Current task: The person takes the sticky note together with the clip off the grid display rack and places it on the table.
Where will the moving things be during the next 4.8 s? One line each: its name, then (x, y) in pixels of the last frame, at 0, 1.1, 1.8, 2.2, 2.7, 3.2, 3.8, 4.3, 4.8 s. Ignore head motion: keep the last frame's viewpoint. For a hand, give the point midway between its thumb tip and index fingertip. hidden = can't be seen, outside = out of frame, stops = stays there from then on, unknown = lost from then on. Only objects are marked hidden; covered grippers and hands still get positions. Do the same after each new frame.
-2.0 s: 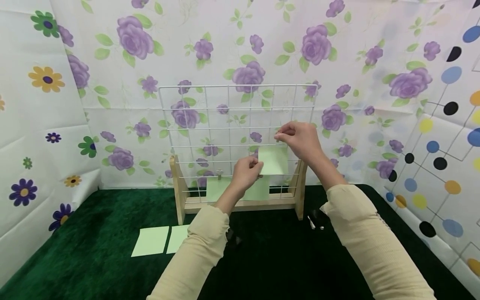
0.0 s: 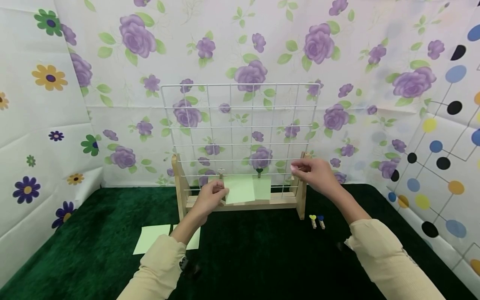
light green sticky note: (239, 189) (224, 211) (221, 219) (217, 223) (216, 230) stops
pink heart clip: (293, 172) (308, 198) (320, 207) (326, 213) (328, 220) stops
left hand: (226, 189) (211, 208) (208, 215) (203, 217) (202, 223) (202, 227) (200, 225) (202, 214) (204, 197)
right hand: (288, 167) (302, 191) (313, 202) (318, 208) (321, 214) (322, 216) (322, 215) (325, 209) (311, 197)

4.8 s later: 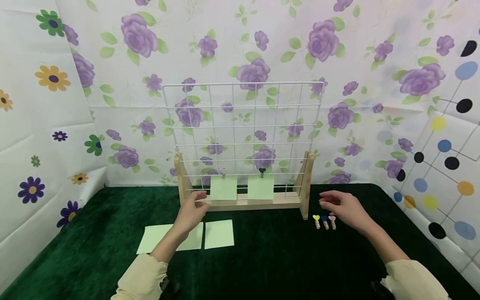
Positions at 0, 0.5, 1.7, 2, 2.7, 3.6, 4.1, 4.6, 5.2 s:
left hand: (207, 197) (208, 188) (211, 183) (211, 181) (211, 179) (213, 180) (213, 177) (213, 179) (212, 184)
right hand: (315, 198) (291, 192) (236, 174) (228, 170) (220, 168) stops

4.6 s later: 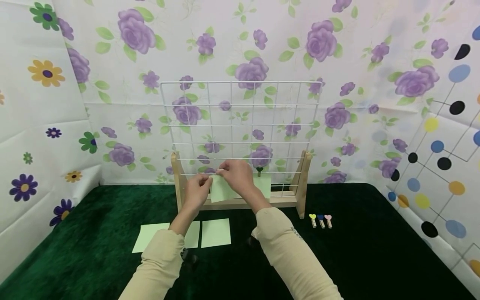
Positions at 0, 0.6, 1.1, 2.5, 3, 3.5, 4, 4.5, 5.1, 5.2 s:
light green sticky note: (223, 189) (222, 192) (219, 196) (225, 213) (230, 219) (238, 225) (242, 226) (247, 227) stops
white heart clip: (219, 172) (221, 172) (223, 177) (254, 195) (271, 201) (287, 208) (304, 210) (320, 210) (336, 214) (337, 216)
left hand: (210, 178) (209, 183) (206, 185) (211, 200) (216, 205) (224, 210) (227, 211) (232, 213) (236, 215) (236, 214)
right hand: (216, 170) (217, 169) (218, 176) (248, 192) (266, 195) (281, 201) (297, 203) (313, 202) (328, 208) (329, 209)

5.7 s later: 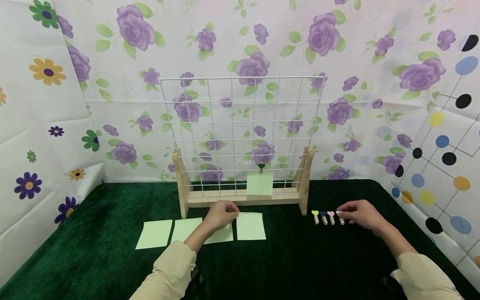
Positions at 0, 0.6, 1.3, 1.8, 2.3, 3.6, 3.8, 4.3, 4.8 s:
left hand: (236, 212) (234, 212) (234, 211) (237, 204) (240, 191) (244, 177) (245, 176) stops
right hand: (333, 211) (332, 212) (333, 205) (325, 198) (304, 194) (263, 164) (261, 163) (256, 162) (256, 164)

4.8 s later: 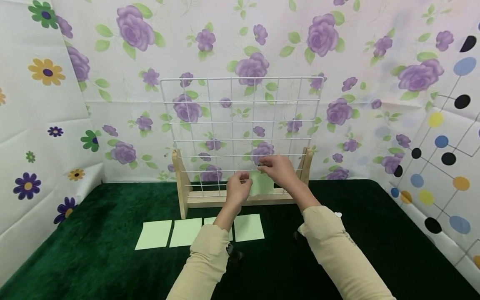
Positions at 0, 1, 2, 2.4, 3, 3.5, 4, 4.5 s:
light green sticky note: (261, 183) (262, 184) (259, 188) (257, 191) (253, 200) (255, 216) (263, 222) (273, 222)
dark green heart clip: (260, 167) (261, 167) (262, 166) (265, 169) (268, 182) (282, 196) (302, 204) (330, 207)
left hand: (248, 176) (248, 175) (245, 177) (242, 181) (237, 189) (239, 204) (247, 208) (255, 209)
right hand: (255, 165) (255, 167) (258, 164) (259, 166) (263, 178) (277, 192) (296, 198) (322, 201)

